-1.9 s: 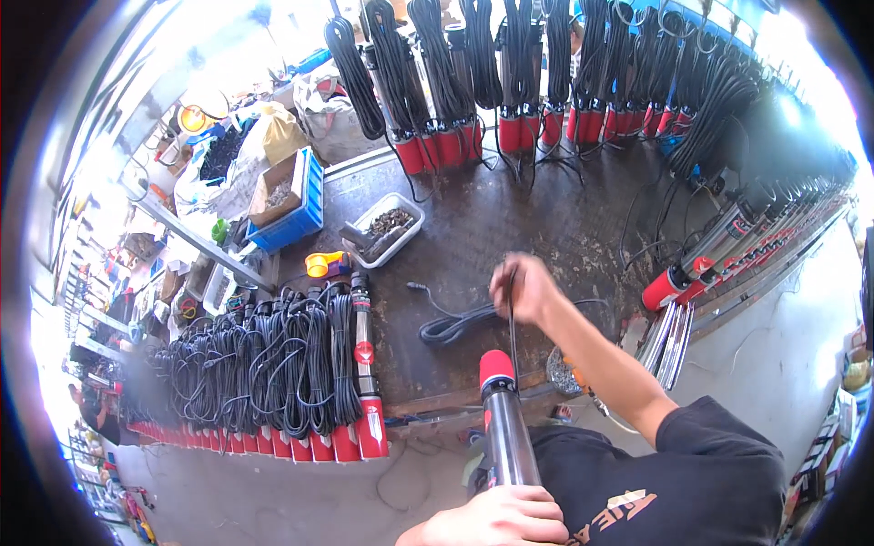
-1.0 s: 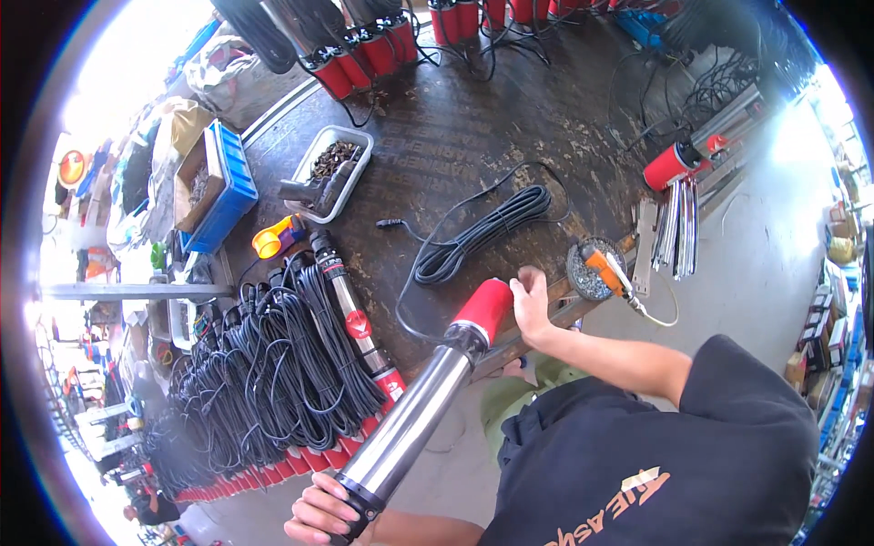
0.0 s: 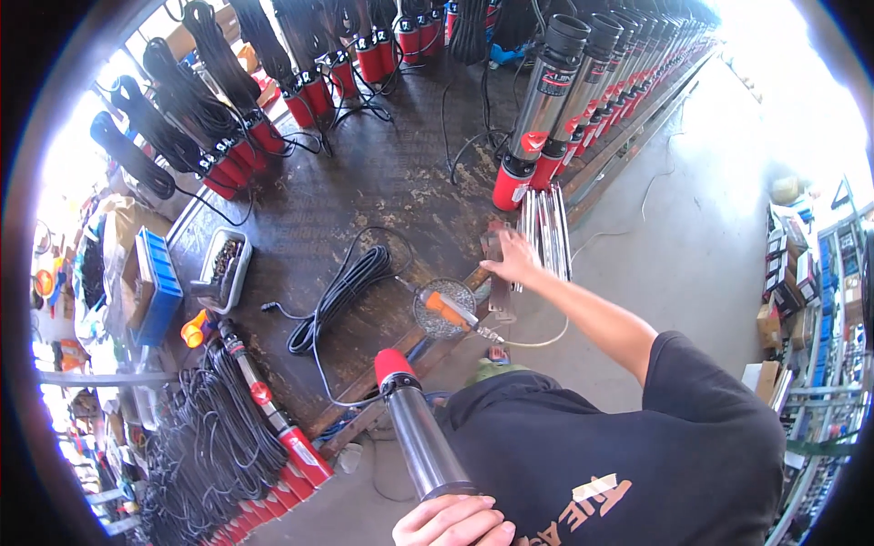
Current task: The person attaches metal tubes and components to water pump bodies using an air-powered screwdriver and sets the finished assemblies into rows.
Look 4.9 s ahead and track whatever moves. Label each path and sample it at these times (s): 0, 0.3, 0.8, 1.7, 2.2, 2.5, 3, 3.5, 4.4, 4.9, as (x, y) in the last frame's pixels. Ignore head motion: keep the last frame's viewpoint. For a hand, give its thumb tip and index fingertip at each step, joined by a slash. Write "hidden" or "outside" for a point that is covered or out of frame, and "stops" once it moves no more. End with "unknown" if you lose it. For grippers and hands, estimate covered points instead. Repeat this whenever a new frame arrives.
steel and red water pump: (421, 437) (425, 431) (452, 447) (449, 449) (416, 437) (295, 312) (355, 327) (351, 332) (355, 330) (364, 325)
flat metal mesh strip: (500, 280) (500, 280) (408, 307) hidden hidden hidden (376, 349) (373, 348) (380, 346) (389, 337)
left hand: (516, 536)/(509, 521) outside/(466, 522) (381, 373)/(377, 343) (425, 416)/(394, 390) (411, 407)/(382, 394) (324, 344)/(332, 345) (374, 344)/(370, 361) (369, 359)/(365, 355) (382, 354)/(380, 353) (391, 338)/(373, 340)
right hand: (485, 266)/(495, 237) (498, 254)/(498, 209) (443, 293)/(440, 285) (445, 385)/(427, 380) (431, 399)/(374, 390) (338, 356)/(326, 323) (372, 359)/(382, 330) (371, 351)/(366, 330) (373, 346)/(379, 346) (445, 321)/(442, 318)

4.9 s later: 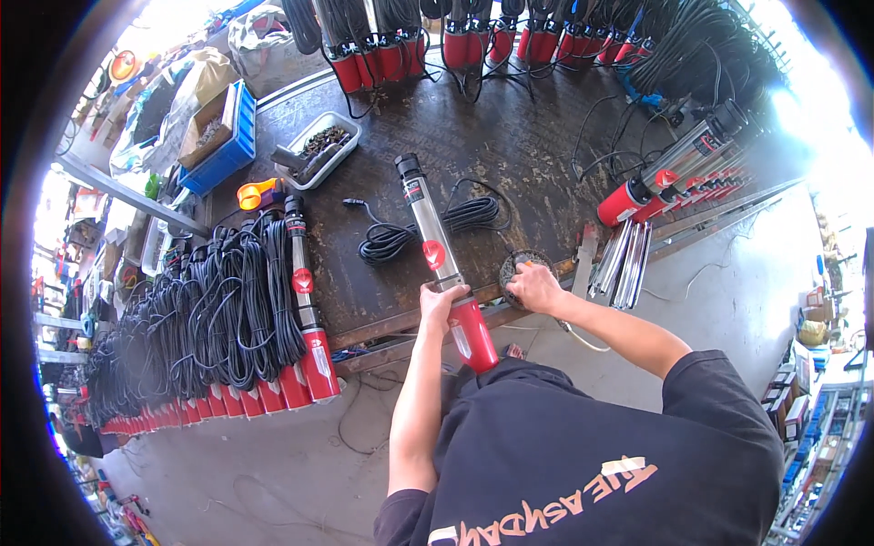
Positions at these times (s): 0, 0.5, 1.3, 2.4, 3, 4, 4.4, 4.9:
orange air screwdriver: (536, 272) (536, 272) (536, 272) (554, 267) (519, 269) (511, 262) stops
right hand: (520, 293)/(519, 290) (521, 292)/(525, 292) (465, 276)/(464, 275) (535, 262)/(547, 261) (489, 261)/(495, 252) (485, 258)/(494, 249) stops

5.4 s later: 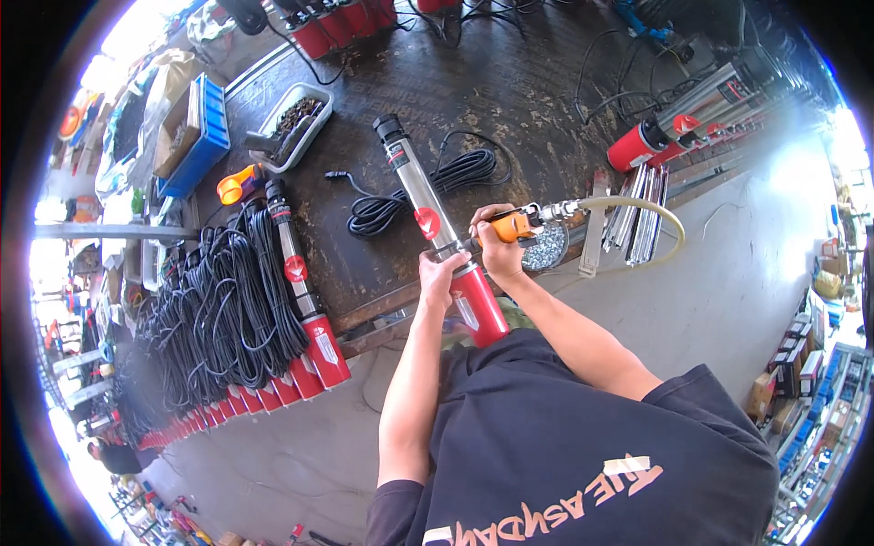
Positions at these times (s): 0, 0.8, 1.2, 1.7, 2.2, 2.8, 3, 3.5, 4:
orange air screwdriver: (509, 225) (639, 270) (627, 259) (608, 253) (559, 263) (536, 271) (522, 260) (516, 245) (522, 233)
left hand: (466, 254)/(444, 249) (544, 233)/(542, 233) (525, 233)/(532, 232) (501, 237)/(510, 238) (466, 265)/(474, 264) (465, 267)/(469, 272) (457, 266)/(460, 268) (427, 278)/(430, 274) (458, 242)/(453, 250)
right hand: (479, 225)/(485, 216) (608, 238)/(623, 230) (598, 234)/(612, 223) (578, 235)/(589, 218) (530, 253)/(541, 237) (505, 263)/(513, 251) (492, 254)/(498, 243) (482, 243)/(488, 236) (491, 228)/(498, 215)

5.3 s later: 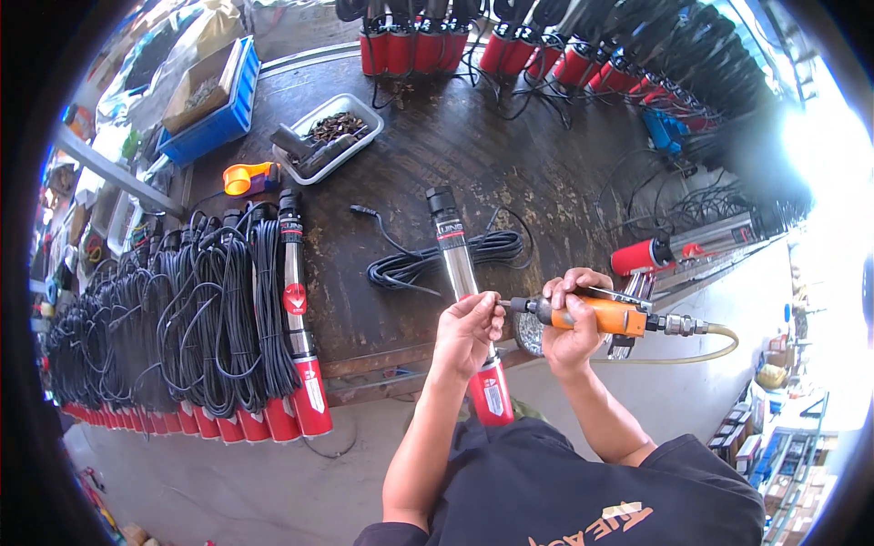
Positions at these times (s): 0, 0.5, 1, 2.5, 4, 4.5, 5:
steel and red water pump: (466, 293) (466, 293) (466, 293) (466, 293) (466, 293) (466, 293) (462, 319)
orange air screwdriver: (598, 315) (510, 209) (502, 196) (503, 193) (589, 345) (556, 315) (557, 322)
left hand: (488, 298)/(496, 295) (457, 224)/(463, 222) (444, 246)/(445, 236) (461, 220)/(467, 215) unknown
right hand: (572, 300)/(585, 279) (490, 203)/(497, 189) (484, 192)/(489, 183) (488, 187)/(493, 174) (598, 326)/(573, 321) (559, 295)/(540, 290) (438, 315)/(460, 294)

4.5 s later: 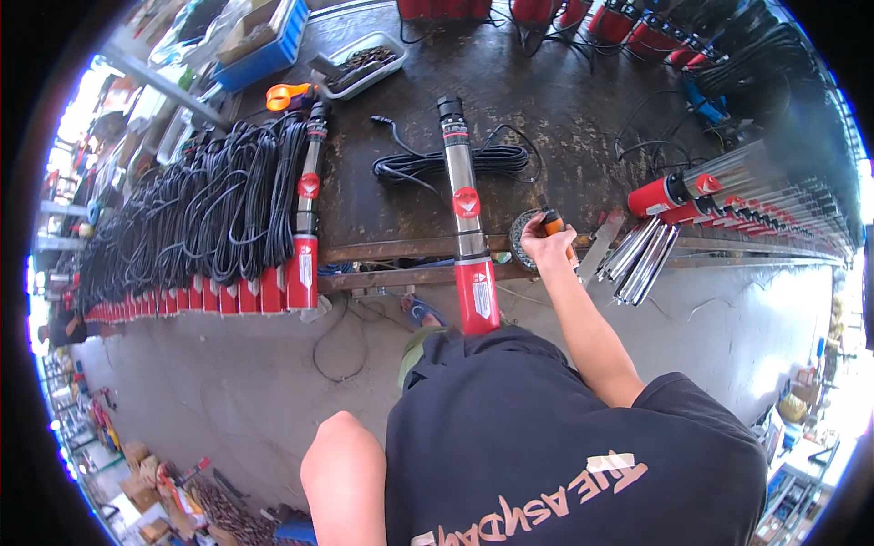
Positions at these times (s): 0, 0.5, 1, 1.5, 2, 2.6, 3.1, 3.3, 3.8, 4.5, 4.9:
steel and red water pump: (466, 207) (451, 210) (422, 215) (462, 222) (458, 236) (464, 215) stops
long metal cable guard: hidden hidden hidden hidden hidden (640, 253) (561, 234) (543, 254) (530, 273) (574, 162) (571, 126)
coiled black power cable: (437, 164) (437, 164) (437, 164) (437, 164) (437, 164) (455, 160) (513, 153) (513, 153) (513, 153) (424, 147) (468, 145)
right hand: (569, 223)/(548, 213) (436, 214)/(464, 202) (423, 191)/(420, 202) (454, 288)/(475, 266) (501, 295)/(504, 292) (628, 249)/(632, 260) (556, 302)/(567, 310) (554, 271)/(568, 263) (530, 223)/(533, 220) (558, 153)/(550, 172) (559, 116)/(549, 127)

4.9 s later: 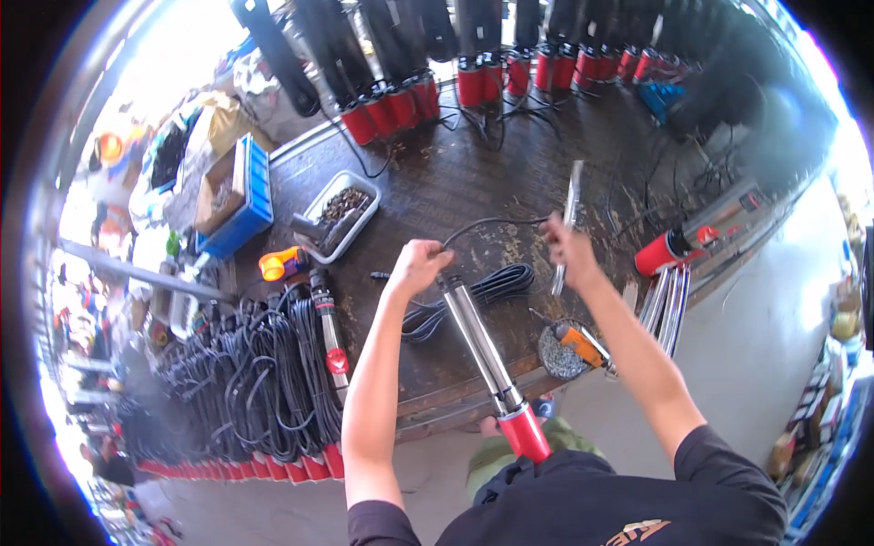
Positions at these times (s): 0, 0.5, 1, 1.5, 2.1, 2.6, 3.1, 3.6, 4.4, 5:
long metal cable guard: (567, 227) (444, 243) (487, 322) (483, 322) (487, 331) (489, 333) (489, 327) (491, 330) stops
coiled black power cable: (478, 293) (426, 316) (487, 288) stops
left hand: (457, 256)/(450, 263) (461, 240)/(463, 245) (451, 240)/(456, 244) (447, 253)/(434, 251) (479, 301)/(445, 288) (478, 299)/(445, 285) (481, 301)/(444, 290) (484, 297)/(449, 286) (480, 299)/(449, 286) (468, 300)/(441, 285)
right hand: (553, 222)/(546, 235) (460, 280)/(474, 272) (496, 332)/(500, 313) (484, 346)/(488, 316) (569, 363)/(564, 358) (574, 365)/(572, 362) (526, 326)/(528, 321) (458, 282)/(457, 276) (469, 277)/(476, 268) (574, 326)/(565, 330)

